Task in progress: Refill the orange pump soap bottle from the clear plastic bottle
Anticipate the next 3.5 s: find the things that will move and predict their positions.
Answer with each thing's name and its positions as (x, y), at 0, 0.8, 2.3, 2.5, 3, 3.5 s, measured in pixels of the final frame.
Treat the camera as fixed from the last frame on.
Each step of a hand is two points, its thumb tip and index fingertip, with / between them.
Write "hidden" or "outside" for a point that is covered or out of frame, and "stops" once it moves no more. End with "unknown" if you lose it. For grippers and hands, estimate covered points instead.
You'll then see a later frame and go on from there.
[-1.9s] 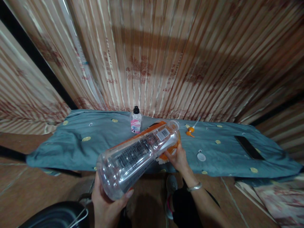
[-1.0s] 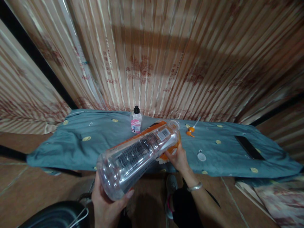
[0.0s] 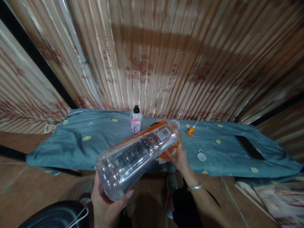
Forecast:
left hand: (132, 182)/(110, 161) (131, 183)/(110, 161) (132, 182)/(111, 160) (132, 183)/(110, 161) (130, 182)/(111, 160) (122, 194)/(117, 160)

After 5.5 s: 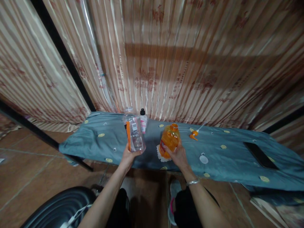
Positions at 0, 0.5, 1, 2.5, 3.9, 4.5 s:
large clear plastic bottle: (134, 132) (139, 132) (131, 137) (134, 134) stops
orange pump head with tube: (195, 134) (195, 134) (195, 134) (195, 133) (265, 111) (180, 119)
left hand: (136, 142)/(136, 139) (133, 140)/(131, 138) (129, 147)/(125, 144) (168, 144)/(164, 137) unknown
right hand: (164, 145)/(171, 139) (164, 145)/(172, 139) (164, 145)/(172, 138) (196, 133)/(192, 128) (263, 118)/(256, 111) (177, 126)/(176, 126)

